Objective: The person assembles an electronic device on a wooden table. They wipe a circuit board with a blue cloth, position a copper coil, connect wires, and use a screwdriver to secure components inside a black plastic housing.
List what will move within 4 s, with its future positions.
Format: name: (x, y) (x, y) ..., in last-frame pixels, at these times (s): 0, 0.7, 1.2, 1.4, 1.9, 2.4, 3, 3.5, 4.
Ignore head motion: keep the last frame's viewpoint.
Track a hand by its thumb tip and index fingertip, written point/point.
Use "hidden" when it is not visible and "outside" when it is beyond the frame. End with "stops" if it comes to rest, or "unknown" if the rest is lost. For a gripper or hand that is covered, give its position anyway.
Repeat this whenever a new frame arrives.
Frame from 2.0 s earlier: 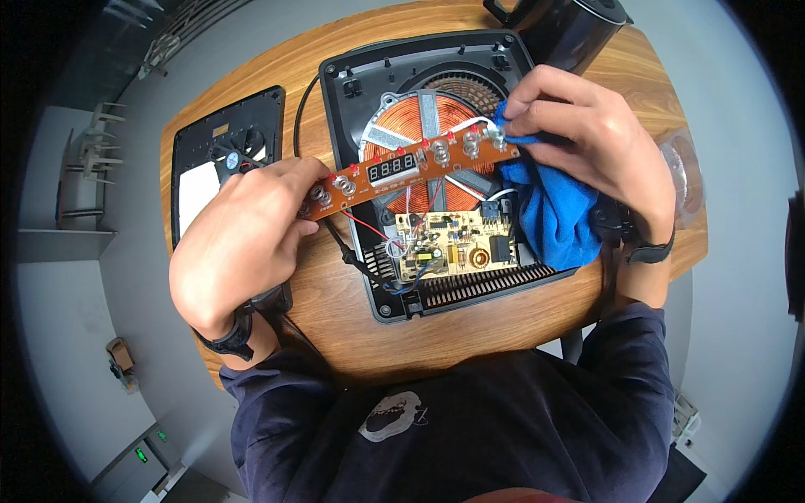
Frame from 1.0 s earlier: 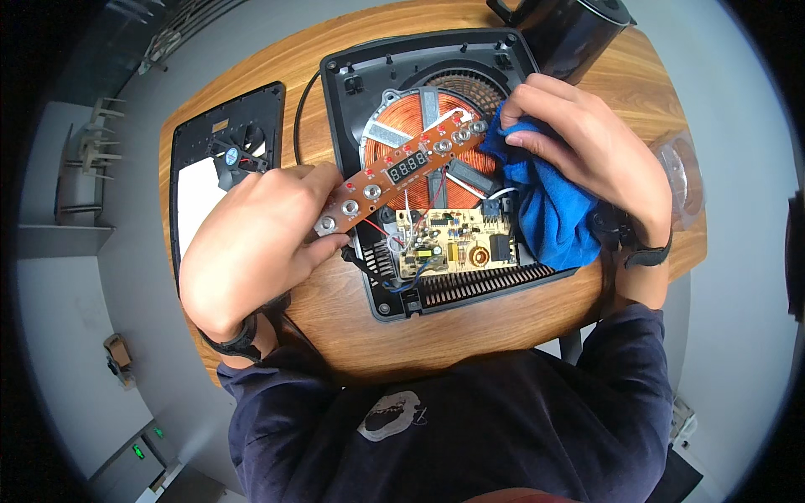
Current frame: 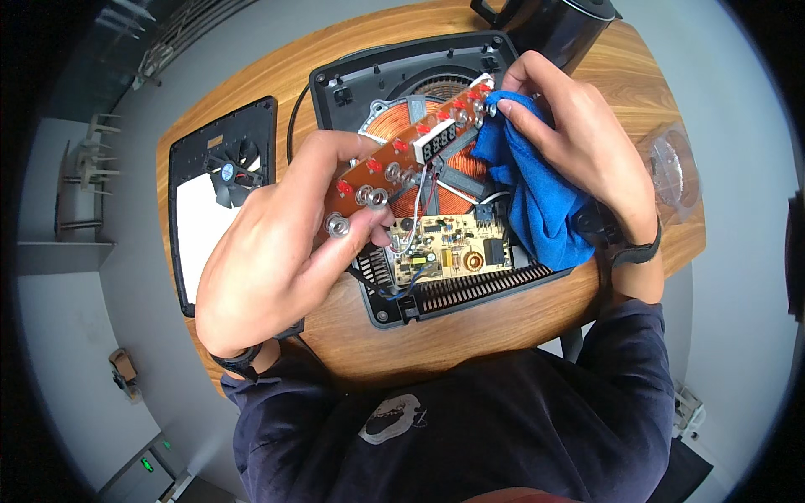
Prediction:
long display circuit board: (421, 147) (431, 206) (441, 223) (454, 231) (451, 230) (457, 222) (459, 213) (461, 199) (477, 205)
blue cloth: (538, 189) (547, 197) (548, 218) (550, 225) (544, 220) (540, 216) (528, 210) (526, 199) (540, 212)
left hand: (360, 216)/(367, 155) (435, 209)/(456, 163) (458, 191)/(468, 123) (466, 203)/(481, 127) (461, 198)/(476, 119) (462, 203)/(476, 113) (463, 193)/(477, 104) (466, 172)/(479, 88) (487, 187)/(496, 89)
right hand: (502, 111)/(514, 89) (496, 126)/(508, 99) (514, 150)/(509, 116) (522, 158)/(522, 124) (515, 152)/(512, 129) (510, 168)/(499, 146) (507, 192)/(498, 169) (511, 197)/(500, 167) (516, 186)/(503, 157)

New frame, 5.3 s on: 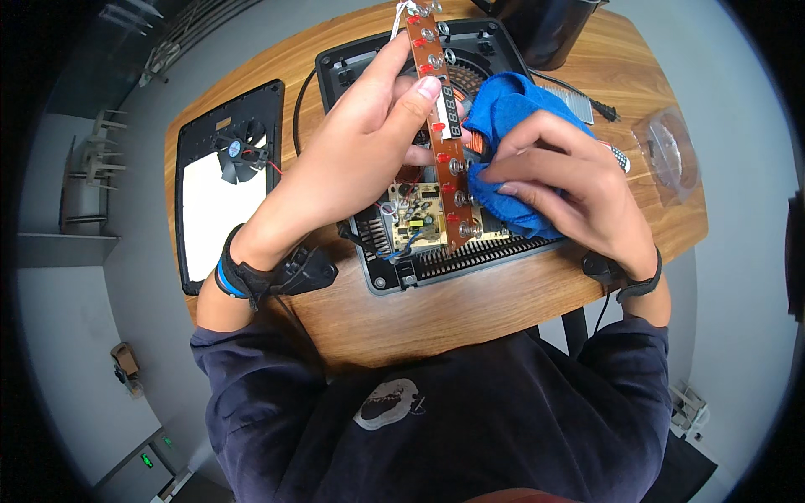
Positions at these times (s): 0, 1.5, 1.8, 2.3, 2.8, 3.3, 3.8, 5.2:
long display circuit board: (443, 113) (449, 113) (451, 111) (457, 122) (442, 107) (427, 94) (412, 118) (392, 151)
blue cloth: (518, 132) (529, 135) (531, 137) (531, 134) (523, 140) (528, 139) (533, 150) (624, 103)
left hand: (431, 84)/(430, 37) (448, 78)/(447, 44) (437, 80)/(436, 39) (449, 90)/(436, 30) (429, 76)/(408, 22) (398, 58)/(411, 49) (396, 71)/(426, 62) (385, 175)/(401, 130)
right hand: (505, 190)/(491, 169) (509, 213)/(494, 211) (510, 214)/(497, 204) (495, 208)/(513, 178) (519, 173)/(525, 146) (513, 222)/(525, 200) (563, 136)/(566, 121) (530, 195)/(507, 152)

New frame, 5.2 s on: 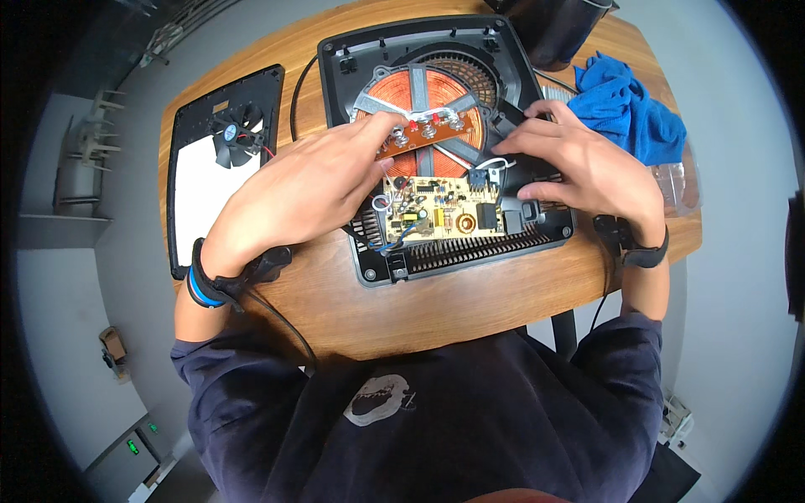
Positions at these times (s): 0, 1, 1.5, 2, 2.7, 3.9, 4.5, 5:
long display circuit board: (390, 141) (400, 126) (324, 79) (287, 110) hidden (301, 69) stops
cream main circuit board: (443, 206) (454, 180) (478, 140) (463, 150) (455, 189) (451, 184) (448, 189) (448, 189)
round copper coil: (421, 119) (421, 119) (421, 119) (421, 119) (425, 104) (453, 91) (435, 104) (432, 98)
left hand: (380, 165)/(400, 121) (397, 153)/(408, 95) (338, 91)/(335, 71) (283, 121)/(275, 109) (397, 92)/(387, 45) (382, 113)/(409, 96) (380, 148)/(396, 90) (372, 135)/(372, 69)
right hand: (527, 194)/(506, 150) (498, 173)/(492, 147) (519, 106)/(507, 76) (524, 163)/(493, 99) (522, 189)/(496, 159) (537, 181)/(517, 153) (544, 139)/(524, 87) (515, 113)/(489, 68)

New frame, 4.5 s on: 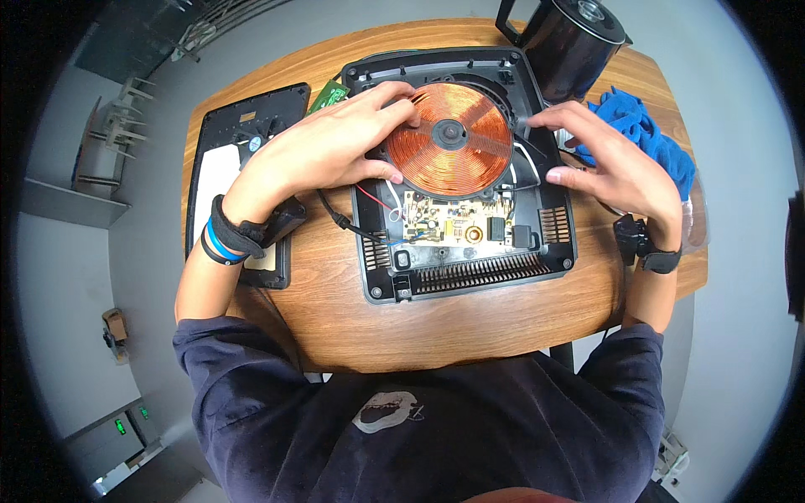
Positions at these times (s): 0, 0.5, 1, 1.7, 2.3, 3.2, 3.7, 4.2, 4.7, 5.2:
round copper coil: (449, 136) (447, 128) (448, 122) (448, 118) (458, 127) (450, 131) (446, 142) (442, 134) (460, 103) (455, 110)
left hand: (395, 173)/(414, 119) (389, 159)/(393, 97) (388, 145)/(396, 82) (377, 114)/(390, 84) (384, 115)/(402, 89) (395, 146)/(405, 100) (396, 172)/(405, 122) (389, 154)/(399, 114) (366, 170)/(391, 126) (355, 172)/(379, 140)
right hand: (549, 174)/(533, 124) (526, 147)/(504, 102) (523, 136)/(503, 88) (521, 115)/(499, 93) (528, 137)/(505, 92) (499, 206)/(492, 99) (500, 215)/(475, 104) (503, 204)/(464, 97) (523, 159)/(490, 61) (510, 162)/(473, 83)

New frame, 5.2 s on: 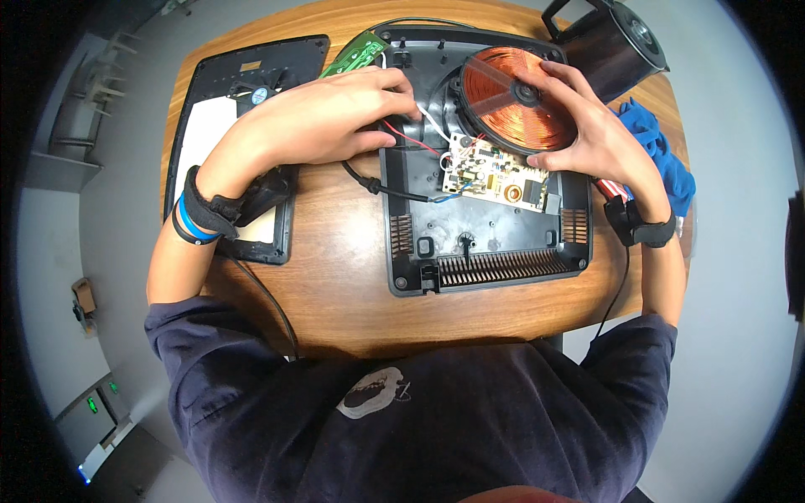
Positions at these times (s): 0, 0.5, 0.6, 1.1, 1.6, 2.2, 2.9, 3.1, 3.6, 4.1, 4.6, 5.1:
long display circuit board: (350, 60) (350, 60) (350, 60) (350, 60) (350, 60) (350, 60) (350, 60) (350, 60) (350, 60) (325, 85) (317, 81) (330, 40)
cream main circuit board: (496, 174) (496, 174) (496, 174) (503, 180) (507, 191) (506, 194) (492, 217) (489, 218) (474, 205) stops
round copper coil: (518, 98) (516, 97) (523, 110) (523, 110) (523, 110) (523, 110) (517, 127) (528, 132) (530, 134) (516, 113) (508, 120) (525, 148)
left hand: (380, 141)/(412, 109) (409, 213)/(448, 143) (416, 218)/(455, 149) (443, 176)/(472, 154) (446, 196)/(468, 169) (430, 193)/(457, 174) (425, 216)/(457, 183) (423, 222)/(456, 189) (409, 223)/(437, 192) (317, 113)/(324, 59) (300, 105)/(308, 66) (324, 63)/(341, 10)
right hand: (540, 156)/(521, 72) (535, 179)/(514, 124) (537, 200)/(523, 158) (545, 210)/(538, 176) (565, 215)/(566, 192) (551, 163)/(549, 114) (541, 107)/(543, 93) (561, 96)/(554, 101) (572, 94)/(554, 96) (560, 84)/(544, 83) (553, 95)/(543, 82) (561, 107)/(545, 101)

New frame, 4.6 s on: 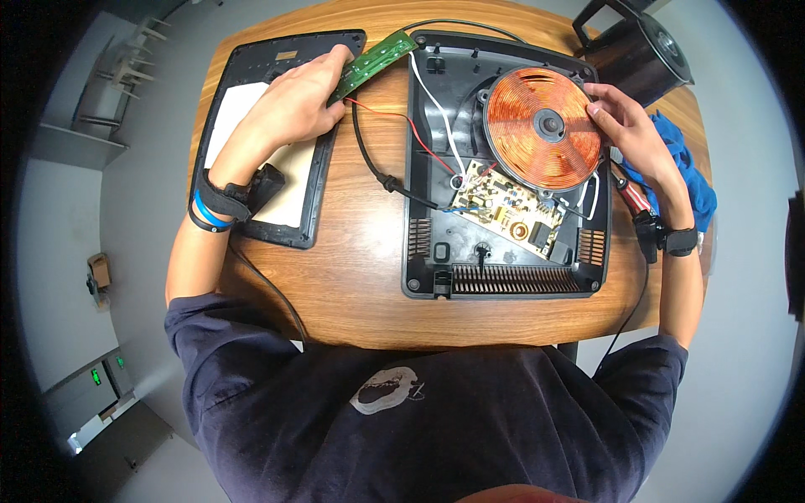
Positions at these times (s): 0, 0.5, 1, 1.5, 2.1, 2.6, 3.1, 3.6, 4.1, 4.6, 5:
long display circuit board: (355, 75) (374, 34) (572, 110) (534, 75) (456, 114) (452, 115) (429, 91) (426, 100) (371, 94) (307, 55) (395, 128)
round copper coil: (543, 127) (559, 157) (564, 186) (565, 144) (542, 140) stops
black cooling fan: hidden hidden hidden (489, 163) (462, 173) (474, 168) (438, 138) (446, 94) (456, 46) (545, 94) (545, 114)
left hand: (336, 98)/(346, 60) (366, 57)/(385, 5) (570, 108)/(599, 92) (523, 93)/(542, 49) (416, 144)/(439, 87) (398, 150)/(435, 83) (372, 132)/(397, 63) (369, 140)/(397, 75) (340, 137)/(356, 71) (317, 76)/(320, 39) (372, 164)/(382, 103)
right hand: (587, 106)/(577, 91) (595, 118)/(579, 111) (606, 159)/(590, 129) (610, 115)/(594, 103) (535, 188)/(486, 143) (510, 167)/(450, 135) (507, 155)/(445, 115) (477, 139)/(401, 125) (522, 98)/(457, 63) (587, 138)/(534, 87) (563, 151)/(533, 82)

